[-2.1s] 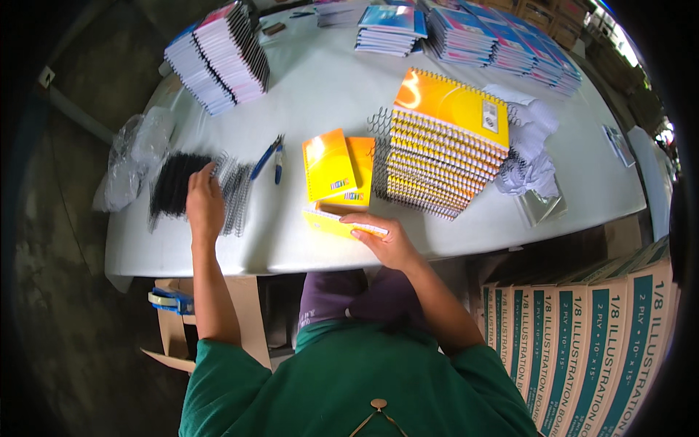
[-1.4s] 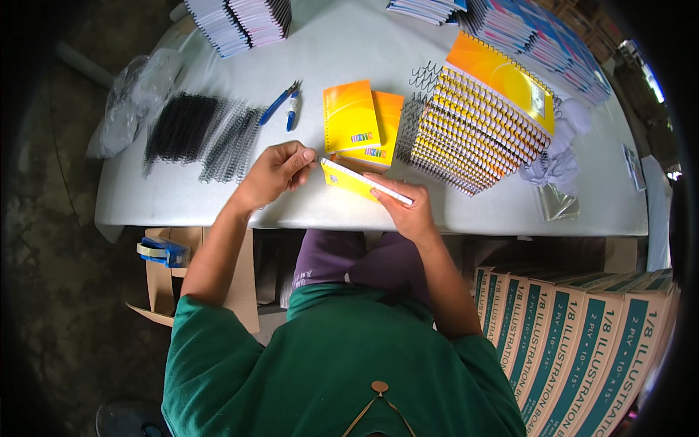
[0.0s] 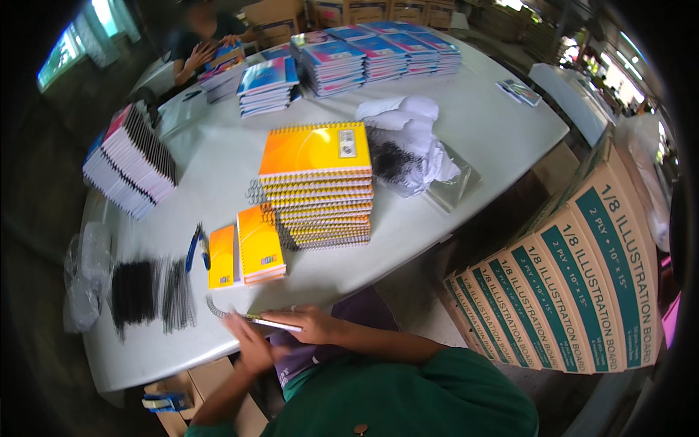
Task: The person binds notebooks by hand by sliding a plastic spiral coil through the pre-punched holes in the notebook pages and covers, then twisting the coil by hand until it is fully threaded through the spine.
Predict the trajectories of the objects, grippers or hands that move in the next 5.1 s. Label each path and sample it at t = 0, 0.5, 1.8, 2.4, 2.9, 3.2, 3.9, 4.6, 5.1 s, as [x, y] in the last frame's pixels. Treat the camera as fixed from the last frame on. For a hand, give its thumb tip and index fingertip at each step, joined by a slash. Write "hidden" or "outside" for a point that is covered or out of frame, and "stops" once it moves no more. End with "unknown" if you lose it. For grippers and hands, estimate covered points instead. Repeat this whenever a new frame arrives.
small yellow notebook: [270, 322] [260, 323] [276, 293] [289, 233] [312, 145] [316, 147] [309, 148] stops
small yellow notebook: [260, 240] [260, 240] [260, 240] [260, 240] [260, 240] [260, 240] [232, 253] [284, 312] [275, 286]
black spiral coil: [227, 314] [245, 323] [222, 291] [218, 301] [312, 168] [314, 168] [303, 169] stops
left hand: [273, 335]/[225, 317] [273, 335]/[222, 308] [285, 299]/[285, 285] [292, 302]/[289, 289] [278, 178]/[274, 146] [258, 150]/[237, 143] [228, 291]/[229, 272] [248, 330]/[248, 310] [189, 274]/[181, 277]
right hand: [284, 328]/[261, 318] [279, 327]/[260, 315] [273, 301]/[270, 293] [283, 304]/[275, 294] [362, 170]/[354, 147] [361, 164]/[371, 129] [296, 286]/[269, 317] [293, 266]/[265, 297] [288, 290]/[277, 279]

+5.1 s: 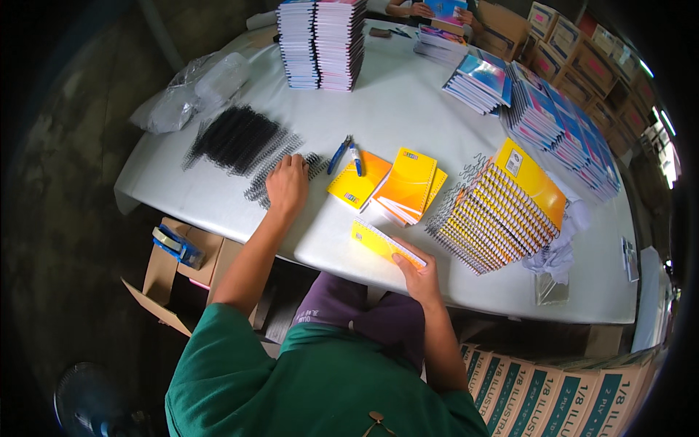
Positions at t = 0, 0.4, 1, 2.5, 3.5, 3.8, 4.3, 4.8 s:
small yellow notebook: [387, 245] [390, 246] [393, 241] [375, 271] [375, 283] [380, 277] [389, 258] [424, 274]
black spiral coil: hidden [293, 194] [361, 210] [342, 225] [351, 245] [356, 243] [357, 221] [416, 264]
left hand: [311, 168]/[300, 164] [307, 154]/[300, 153] [356, 214]/[348, 216] [355, 305]/[345, 241] [372, 313]/[380, 258] [375, 316]/[381, 256] [399, 281]/[412, 269] [416, 276]/[436, 250]
right hand: [395, 257]/[393, 241] [399, 257]/[396, 240] [400, 253]/[399, 237] [385, 279]/[385, 259] [367, 284]/[371, 260] [368, 280]/[398, 240] [384, 266]/[426, 230] [417, 271]/[455, 235]

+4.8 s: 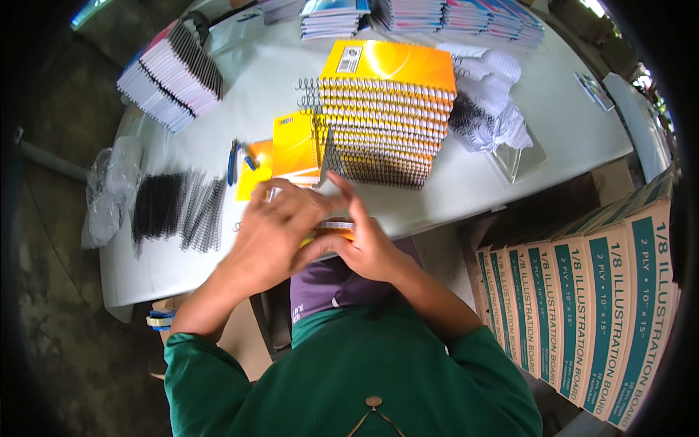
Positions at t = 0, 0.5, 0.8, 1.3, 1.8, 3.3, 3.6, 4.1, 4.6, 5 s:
small yellow notebook: [330, 231] [372, 30] [388, 56] [372, 60] [372, 60] [372, 60] hidden hidden hidden hidden
black spiral coil: [317, 225] [372, 17] [393, 34] [392, 38] hidden hidden hidden hidden hidden hidden
left hand: [327, 236]/[323, 201] [385, 47]/[377, 22] [329, 45]/[316, 47] [220, 226]/[212, 223] [191, 282]/[181, 270] [191, 278]/[182, 268] [259, 345]/[249, 339] [409, 392]/[408, 399] [407, 397]/[412, 396] [419, 398]/[422, 398]
right hand: [332, 228]/[341, 171] [487, 62]/[494, 47] [451, 78]/[444, 58] [420, 219]/[432, 180] [332, 256]/[308, 230] [336, 244]/[301, 227] [339, 235]/[301, 218] [310, 299]/[299, 298] [327, 255]/[324, 251] [304, 253]/[309, 247]

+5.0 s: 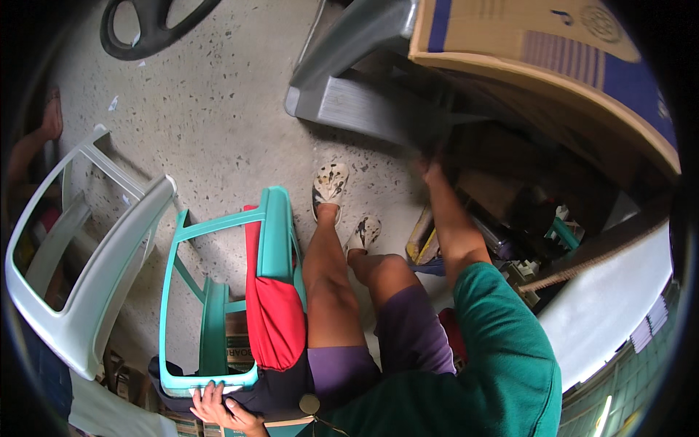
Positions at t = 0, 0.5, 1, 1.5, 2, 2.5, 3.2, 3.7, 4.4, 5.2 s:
small yellow notebook: hidden hidden hidden hidden hidden hidden [519, 422] [527, 426] outside outside
black spiral coil: hidden hidden hidden hidden [375, 230] [546, 341] [605, 383] [575, 348] [594, 331] hidden
left hand: [230, 401]/[219, 388] [233, 410]/[222, 396] [238, 413]/[224, 400] [234, 408]/[221, 396] [232, 388]/[221, 377] [205, 356]/[198, 349] [249, 284]/[223, 267] [531, 374]/[502, 343] [523, 402]/[506, 402] outside
right hand: [434, 147]/[429, 149] [441, 132]/[439, 133] [422, 133]/[427, 134] [409, 150]/[413, 149] [376, 276]/[362, 265] unknown

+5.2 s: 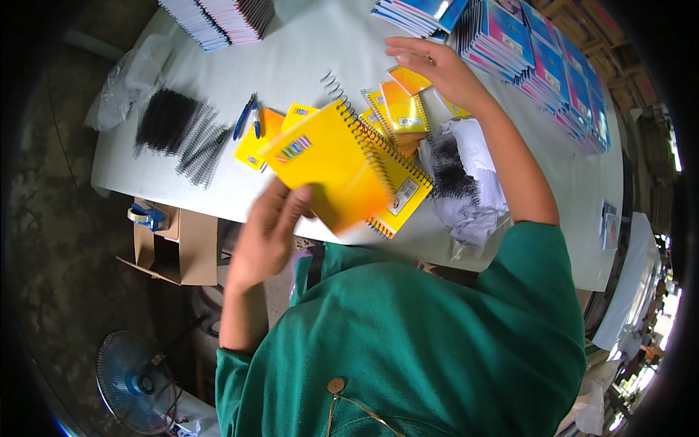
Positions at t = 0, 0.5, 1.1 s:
small yellow notebook: [328, 169] [388, 110] [382, 171]
left hand: [308, 188]/[314, 179] [342, 122]/[338, 84] [344, 151]/[343, 139]
right hand: [399, 60]/[389, 45] [427, 177]/[441, 143] [392, 221]/[430, 203]

